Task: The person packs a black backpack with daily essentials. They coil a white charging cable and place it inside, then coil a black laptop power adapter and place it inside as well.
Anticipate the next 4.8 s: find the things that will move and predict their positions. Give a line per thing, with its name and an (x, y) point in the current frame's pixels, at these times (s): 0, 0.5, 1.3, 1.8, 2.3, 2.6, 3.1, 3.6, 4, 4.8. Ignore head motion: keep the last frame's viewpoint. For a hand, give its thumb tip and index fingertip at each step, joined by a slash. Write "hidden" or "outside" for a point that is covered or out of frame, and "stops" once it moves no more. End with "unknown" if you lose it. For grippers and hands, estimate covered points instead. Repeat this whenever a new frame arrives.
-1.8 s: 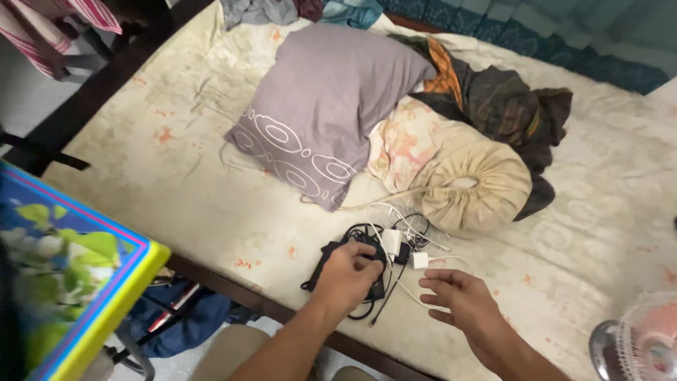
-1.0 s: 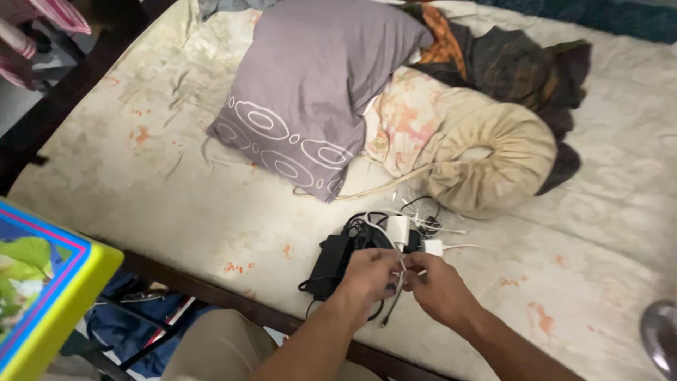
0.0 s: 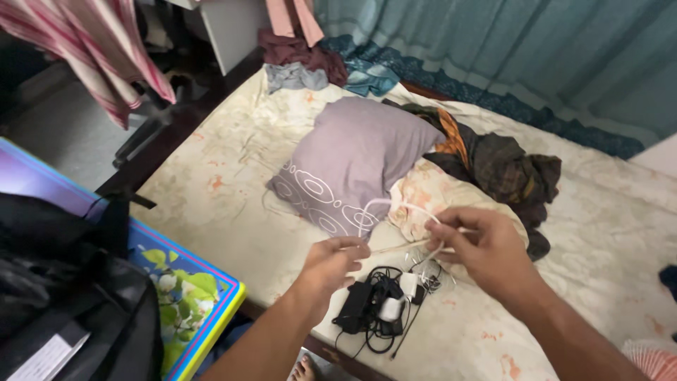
white charging cable: (400, 212) (388, 192) (361, 232) (254, 257) (48, 320) outside outside outside outside outside
white charger plug: (390, 309) (329, 265) (395, 264) (337, 253) (192, 275) outside outside outside outside (91, 331)
left hand: (360, 256)/(361, 247) (339, 268)/(338, 258) (353, 216)/(352, 213) (231, 247)/(237, 233) (96, 345)/(123, 329) outside outside outside outside outside
right hand: (436, 227)/(431, 229) (439, 161)/(425, 163) (380, 274)/(375, 265) (298, 256)/(314, 270) (139, 284)/(143, 272) outside outside outside outside (83, 362)/(87, 349)

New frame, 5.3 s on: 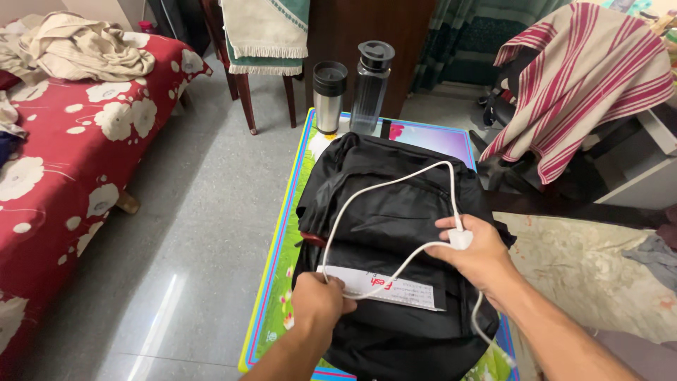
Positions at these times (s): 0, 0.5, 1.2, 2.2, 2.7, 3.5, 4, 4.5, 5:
white charging cable: (370, 190) (373, 192) (375, 202) (396, 213) (394, 212) (376, 288) stops
white charger plug: (459, 239) (461, 253) (411, 296) (375, 285) (354, 281) (334, 262) (341, 247) (346, 243) (345, 241)
black backpack: (397, 252) (397, 252) (397, 252) (397, 252) (397, 252) (397, 252) (398, 241) stops
left hand: (337, 282)/(340, 288) (333, 285)/(334, 293) (381, 291)/(360, 293) (379, 286)/(375, 285) (353, 283)/(349, 284) (338, 264)/(335, 271) (347, 254)/(341, 262) (346, 253)/(341, 260) (316, 255)/(333, 261)
right hand: (429, 251)/(439, 228) (439, 267)/(449, 232) (407, 289)/(407, 280) (413, 274)/(402, 279) (426, 291)/(423, 296) (355, 246)/(359, 204) (360, 231)/(364, 223) (362, 223)/(367, 218) (359, 229)/(364, 223)

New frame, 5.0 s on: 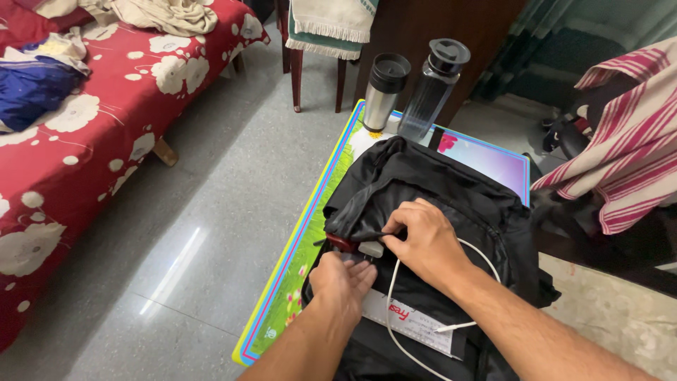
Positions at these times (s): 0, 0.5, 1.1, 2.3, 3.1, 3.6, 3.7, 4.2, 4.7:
white charging cable: (389, 302) (389, 302) (417, 238) (422, 316) (430, 242) (418, 228) (428, 222) (475, 223) (451, 263)
black backpack: (425, 259) (423, 266) (449, 315) stops
left hand: (336, 252)/(351, 262) (328, 248)/(342, 256) (410, 294)/(397, 282) (412, 329)/(403, 323) (402, 252)/(396, 249) (363, 201)/(364, 217) (370, 207)/(372, 222) (463, 258)/(456, 271) (454, 295)/(441, 302)
right hand: (388, 239)/(395, 235) (387, 245)/(391, 235) (491, 295)/(516, 280) (465, 323)/(471, 319) (470, 293)/(468, 296) (475, 310)/(477, 317) (475, 301)/(475, 310) (507, 271)/(484, 268) (441, 324)/(433, 302)

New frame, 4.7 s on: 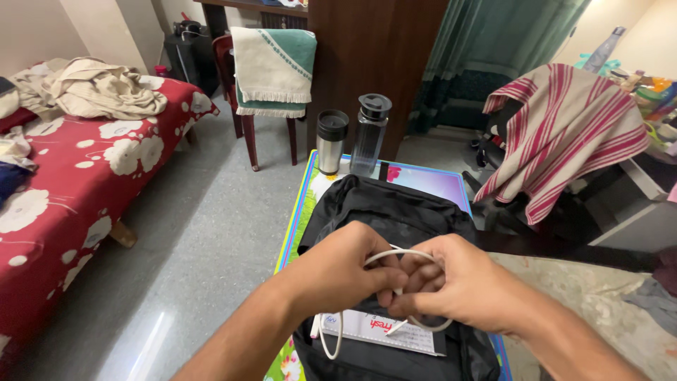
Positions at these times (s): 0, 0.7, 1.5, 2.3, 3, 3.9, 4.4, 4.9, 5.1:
white charging cable: (397, 259) (423, 285) (424, 264) (402, 251) (415, 234) (414, 232) (419, 235) (427, 293) (425, 292)
left hand: (402, 281)/(395, 291) (407, 254)/(404, 266) (405, 251)/(411, 260) (379, 240)/(376, 256) (383, 257)/(389, 274) (395, 250)/(413, 261) (403, 255)/(413, 262) (399, 282)/(381, 295) (404, 279)/(380, 292)
right hand: (399, 308)/(392, 295) (407, 280)/(401, 273) (445, 216)/(433, 226) (439, 240)/(432, 246) (450, 250)/(435, 255) (423, 261)/(411, 266) (419, 264)/(402, 265) (421, 254)/(407, 244) (392, 295)/(389, 287)

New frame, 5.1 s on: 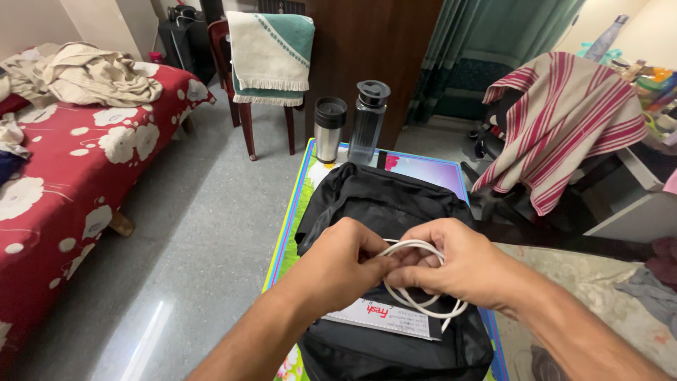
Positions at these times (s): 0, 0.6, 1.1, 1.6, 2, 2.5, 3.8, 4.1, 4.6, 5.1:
white charging cable: (421, 275) (413, 269) (413, 251) (394, 265) (386, 248) (389, 232) (396, 220) (390, 216) (369, 220) (377, 231)
left hand: (401, 262)/(377, 276) (375, 241)/(378, 246) (403, 241)/(408, 256) (384, 241)/(373, 260) (381, 236)/(375, 254) (358, 212)/(370, 229) (380, 237)/(397, 244) (359, 214)/(386, 231) (341, 204)/(358, 211) (353, 202)/(369, 216)
right hand: (388, 278)/(385, 270) (394, 246)/(387, 251) (415, 215)/(405, 223) (403, 243)/(395, 241) (402, 237)/(402, 247) (409, 237)/(396, 248) (398, 240)/(379, 238) (390, 245)/(375, 241) (384, 259)/(374, 259) (414, 214)/(392, 234)

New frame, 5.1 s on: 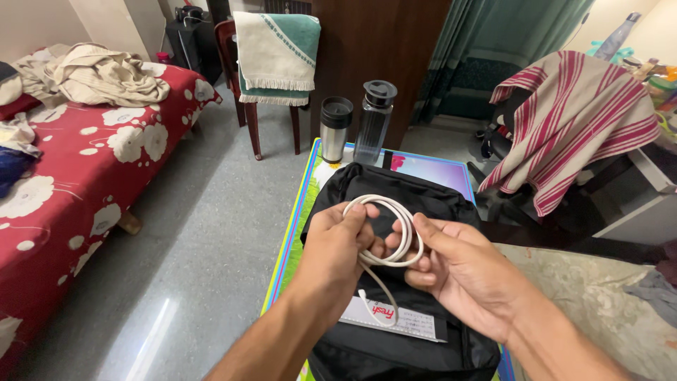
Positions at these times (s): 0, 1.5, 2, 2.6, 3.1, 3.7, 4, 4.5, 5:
white charging cable: (384, 232) (380, 251) (373, 224) (368, 254) (380, 254) (391, 257) (395, 259) (394, 257) (402, 275)
left hand: (360, 202)/(375, 216) (378, 217)/(379, 241) (350, 190)/(355, 209) (359, 219)/(359, 241) (369, 219)/(369, 241) (384, 223)/(384, 247) (383, 212)/(372, 214) (359, 224)/(383, 229) (385, 242)/(390, 267)
right hand: (421, 214)/(399, 235) (397, 224)/(388, 234) (395, 264)/(345, 281) (405, 264)/(410, 260) (420, 238)/(437, 204) (409, 234)/(384, 228) (405, 237)/(386, 226) (401, 229)/(379, 223) (405, 244)/(390, 234)

